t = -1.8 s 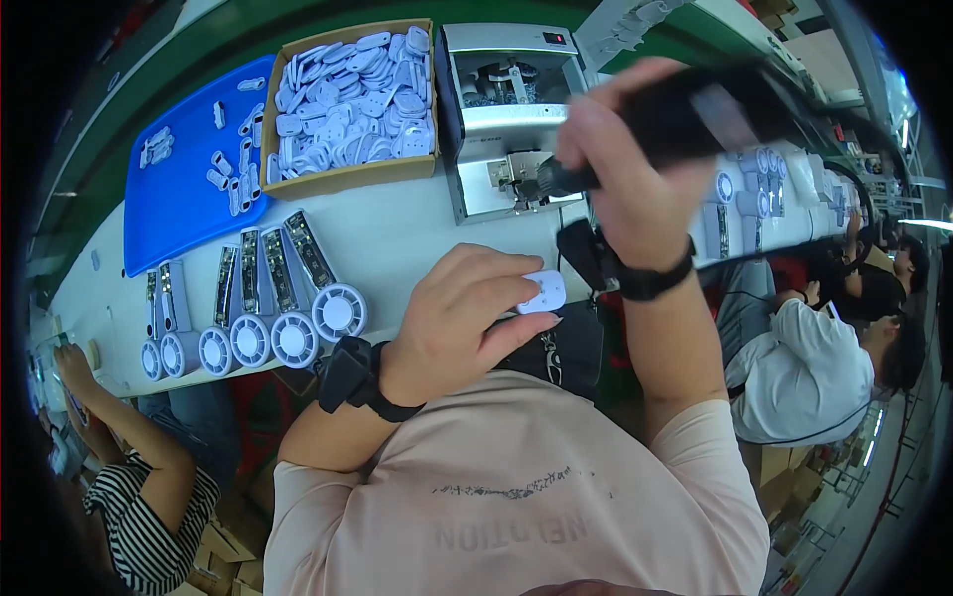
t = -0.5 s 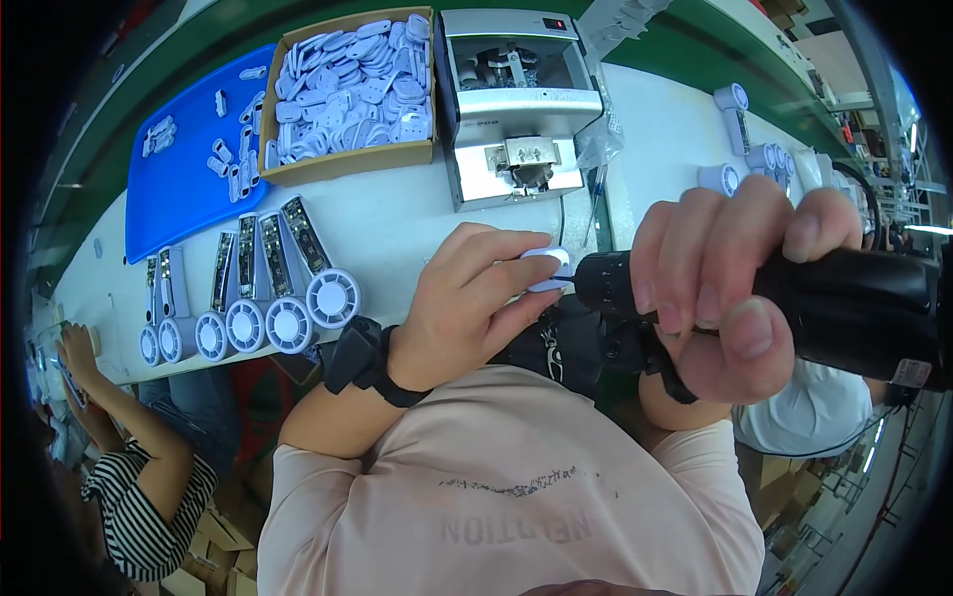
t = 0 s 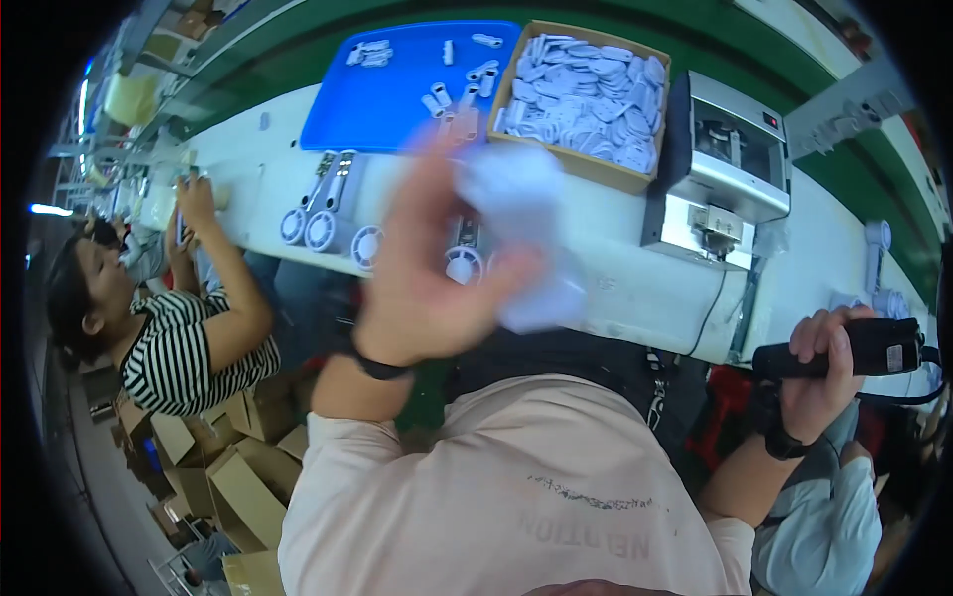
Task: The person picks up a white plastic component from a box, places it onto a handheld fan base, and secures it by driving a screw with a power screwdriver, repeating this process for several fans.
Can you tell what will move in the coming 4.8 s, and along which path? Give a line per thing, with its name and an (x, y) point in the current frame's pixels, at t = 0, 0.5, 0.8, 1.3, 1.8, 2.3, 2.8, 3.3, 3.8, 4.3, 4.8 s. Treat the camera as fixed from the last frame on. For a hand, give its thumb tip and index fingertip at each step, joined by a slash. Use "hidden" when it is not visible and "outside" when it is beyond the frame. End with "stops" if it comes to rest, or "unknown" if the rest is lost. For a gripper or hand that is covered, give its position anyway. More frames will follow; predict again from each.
black power screwdriver: (841, 350) (832, 379) (860, 371) (842, 384) (854, 395) (752, 303) (743, 312) (856, 349) (804, 223) (876, 374) (865, 383)
lavender handheld fan: (521, 238) (385, 177) hidden hidden hidden (355, 210) stops
lavender handheld fan: (849, 314) (849, 314) (849, 314) (837, 324) (792, 351) (701, 312) (700, 322) (674, 329) (670, 328) (668, 321) (678, 338)
white plastic end cap: hidden hidden hidden hidden (560, 101) (722, 306) (715, 321) (680, 326) (682, 328) (688, 319) (691, 341)
left hand: (530, 251)/(494, 144) (391, 174)/(409, 126) (362, 187)/(382, 147) (500, 93)/(508, 69) (552, 120)/(573, 103) (706, 308)/(713, 286) (700, 331)/(726, 311) (667, 354)/(690, 316) (676, 351)/(694, 311) (683, 338)/(699, 298) (692, 359)/(708, 319)
right hand: (840, 335)/(852, 304) (821, 358)/(834, 336) (843, 358)/(855, 352) (829, 369)/(848, 371) (815, 375)/(848, 355) (705, 330)/(744, 281) (698, 347)/(733, 290) (822, 335)/(841, 291) (754, 214)/(779, 180) (902, 443)/(922, 320) (867, 428)/(904, 327)

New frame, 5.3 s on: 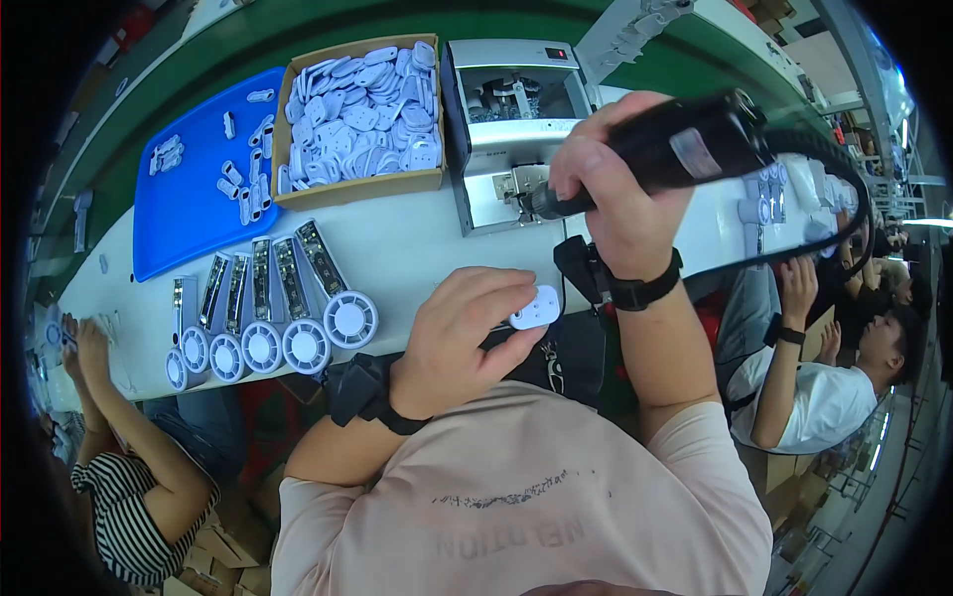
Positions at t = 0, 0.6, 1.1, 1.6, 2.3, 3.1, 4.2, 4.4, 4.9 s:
black power screwdriver: (658, 152) (780, 351) (741, 339) (812, 275) (762, 259) (613, 258) (736, 199) (651, 142) (796, 295)
lavender handheld fan: (518, 314) (526, 307) (540, 312) (408, 296) (387, 277) stops
lavender handheld fan: hidden (707, 203) (707, 203) (707, 203) (707, 203) (547, 284) (498, 296) (504, 292) (516, 301)
white plastic end cap: (536, 307) (545, 295) (556, 298) hidden hidden hidden hidden hidden hidden
white plastic end cap: hidden hidden hidden hidden hidden (371, 108) (529, 283) (530, 286) (544, 289)
left hand: (542, 330)/(536, 288) (543, 315)/(548, 276) (549, 316)/(553, 275) (424, 266)/(401, 200) (366, 214)/(336, 189) (364, 125)/(383, 91) (523, 319)/(538, 296) (529, 313)/(540, 286) (548, 312)/(546, 268)
right hand: (579, 149)/(607, 103) (830, 409)/(845, 304) (756, 380)/(776, 247) (806, 270)/(811, 232) (734, 245)/(754, 236) (584, 296)/(595, 247) (646, 185)/(682, 146) (551, 153)/(588, 113) (826, 296)/(847, 216)

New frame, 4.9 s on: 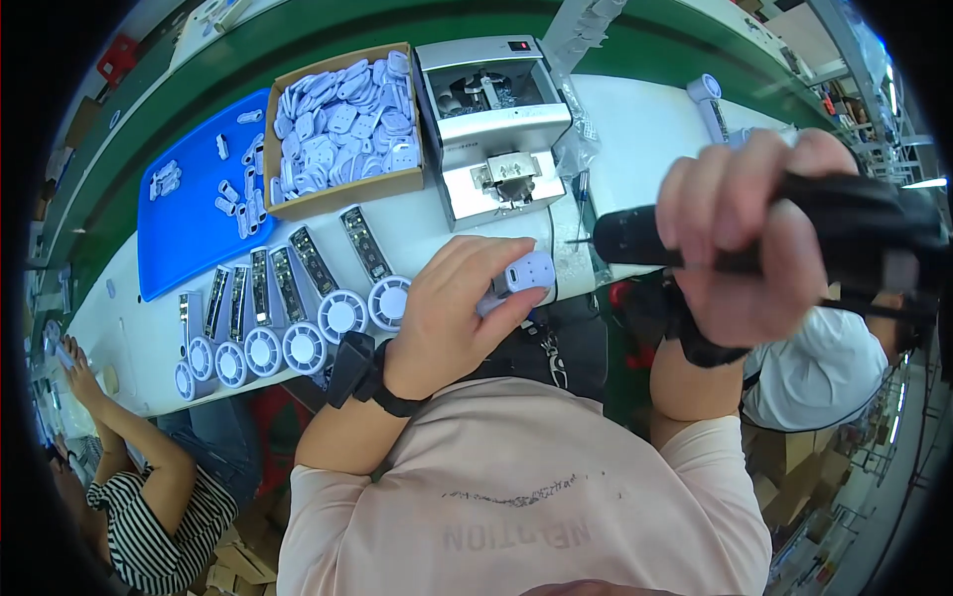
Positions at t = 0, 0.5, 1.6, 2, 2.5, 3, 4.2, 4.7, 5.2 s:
black power screwdriver: (767, 231) (752, 215) (767, 241) (755, 249) (702, 285) (763, 250) (758, 236) (614, 254) (730, 231)
lavender handheld fan: (506, 289) (522, 290) (514, 293) (520, 289) (561, 278) (137, 364) (168, 362) stops
lavender handheld fan: hidden hidden hidden hidden hidden (697, 202) (692, 225) (534, 272) (519, 299)
white plastic end cap: (530, 273) (542, 277) (535, 276) (541, 273) (558, 274) (115, 316) hidden hidden hidden
white plastic end cap: hidden hidden hidden hidden hidden hidden (324, 142) (562, 256) (548, 291)
left hand: (537, 296)/(529, 250) (549, 296)/(548, 257) (538, 305)/(529, 271) (541, 297)/(537, 256) (555, 302)/(553, 261) (133, 345)/(89, 290) (319, 157)/(322, 139) (548, 268)/(559, 239) (535, 312)/(559, 267)
right hand: (799, 227)/(805, 142) (659, 218)/(703, 119) (783, 238)/(791, 158) (703, 259)/(724, 144) (730, 292)/(746, 229) (744, 232)/(748, 218) (726, 229)/(748, 208) (562, 289)/(577, 244) (671, 250)/(700, 196)

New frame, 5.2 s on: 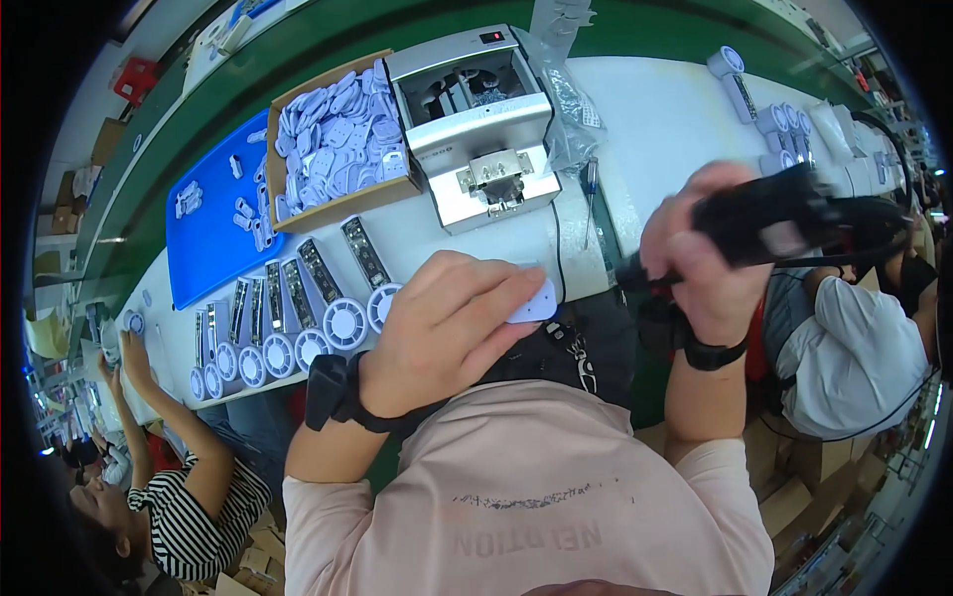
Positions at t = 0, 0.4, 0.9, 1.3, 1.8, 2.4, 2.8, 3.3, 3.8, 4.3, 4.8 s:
black power screwdriver: (737, 226) (570, 92) (710, 274) (657, 242) (616, 143) (652, 177) (717, 327) (743, 304) (658, 168) (642, 188) (642, 188)
lavender handheld fan: (514, 304) (517, 306) (519, 297) (530, 304) (508, 301) (513, 305) (518, 298) (525, 296) (540, 281) (492, 293) (492, 293)
white plastic end cap: (533, 298) (536, 298) (536, 284) (542, 296) (536, 290) (541, 295) (541, 284) (549, 283) hidden hidden hidden
left hand: (523, 320)/(541, 274) (536, 322)/(546, 278) (540, 309)/(535, 257) (546, 309)/(541, 267) (543, 314)/(520, 268) (545, 324)/(528, 274) (551, 309)/(530, 264) (560, 308)/(543, 266) (543, 300)/(585, 264) (324, 227)/(322, 214) (244, 236)/(247, 215)
right hand: (664, 251)/(699, 184) (472, 139)/(498, 86) (817, 269)/(812, 125) (563, 267)/(618, 131) (642, 118)/(684, 39) (619, 160)/(655, 90) (712, 337)/(754, 190) (645, 299)/(694, 179) (643, 138)/(642, 148) (674, 180)/(697, 162) (670, 224)/(675, 197)

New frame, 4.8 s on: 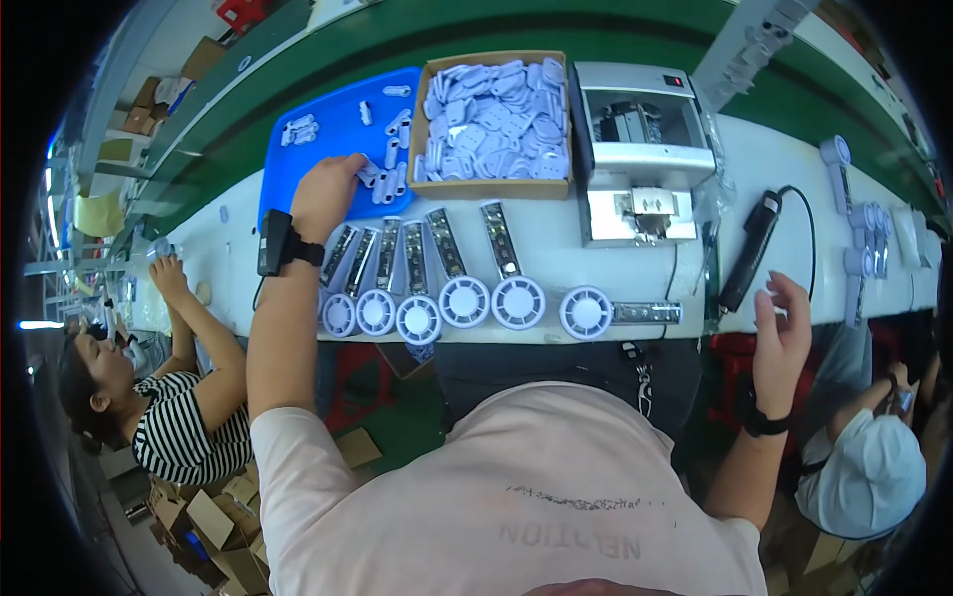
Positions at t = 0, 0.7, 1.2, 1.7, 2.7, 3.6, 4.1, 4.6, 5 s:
lavender handheld fan: (509, 274) (509, 274) (509, 274) (509, 274) (509, 274) (509, 274) (503, 286) (547, 356) (620, 307)
lavender handheld fan: (614, 313) (614, 313) (614, 317) (627, 313) (640, 336) (402, 300) (249, 277) (271, 289) (271, 289)
small oblong button cover: (365, 170) (603, 339) (625, 314) (630, 312) (631, 336) (407, 304) (257, 271) hidden hidden
left hand: (353, 182)/(362, 163) (577, 354)/(591, 336) (594, 341)/(608, 308) (612, 329)/(621, 308) (616, 350)/(622, 321) (422, 320)/(411, 274) (268, 276)/(256, 261) (273, 275)/(266, 268) (379, 183)/(379, 160)
right hand: (768, 294)/(777, 271) (652, 360)/(653, 321) (645, 327)/(643, 307) (647, 326)/(645, 308) (641, 344)/(640, 320) (613, 313)/(599, 279) (568, 277)/(522, 272) (594, 358)/(569, 334) (643, 327)/(643, 286)

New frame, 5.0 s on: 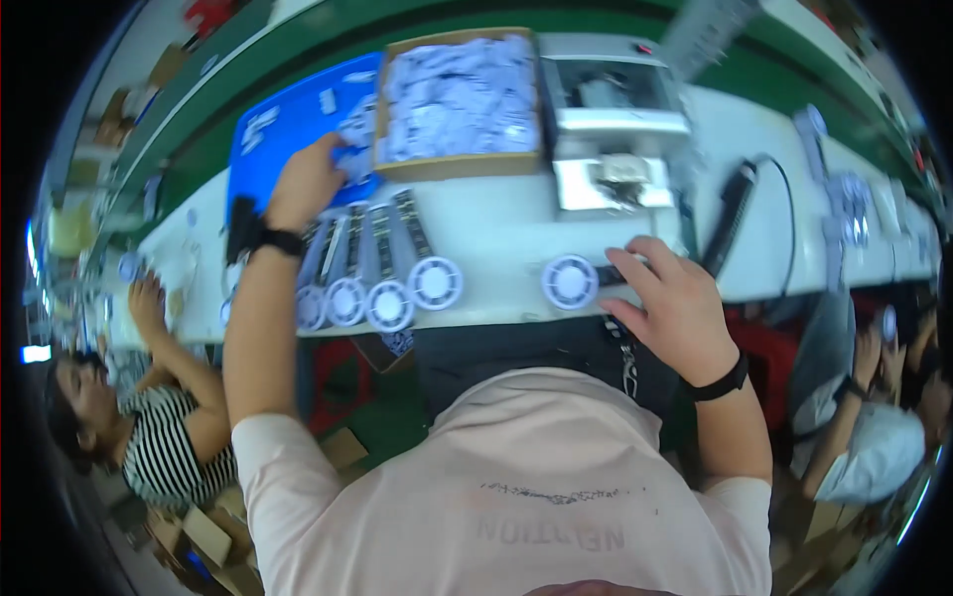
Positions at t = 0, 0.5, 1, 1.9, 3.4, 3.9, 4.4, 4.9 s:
lavender handheld fan: (599, 277) (633, 274) (605, 281) (614, 280) (613, 299) (237, 249) (227, 283) hidden
lavender handheld fan: (423, 256) (423, 256) (423, 256) (423, 256) (423, 256) (423, 256) (437, 278) (577, 277)
small oblong button cover: (348, 156) (572, 284) (601, 279) (608, 285) (606, 298) (241, 240) hidden hidden
left hand: (345, 170)/(345, 147) (545, 310)/(547, 282) (587, 298)/(601, 264) (593, 296)/(606, 277) (598, 315)/(597, 284) (256, 265)/(242, 239) (228, 262)/(223, 255) (346, 174)/(348, 158)
right hand: (623, 300)/(621, 257) (622, 327)/(629, 283) (626, 291)/(620, 274) (625, 300)/(623, 282) (623, 313)/(616, 275) (572, 297)/(537, 270) (483, 285)/(444, 282) (589, 304)/(576, 263)

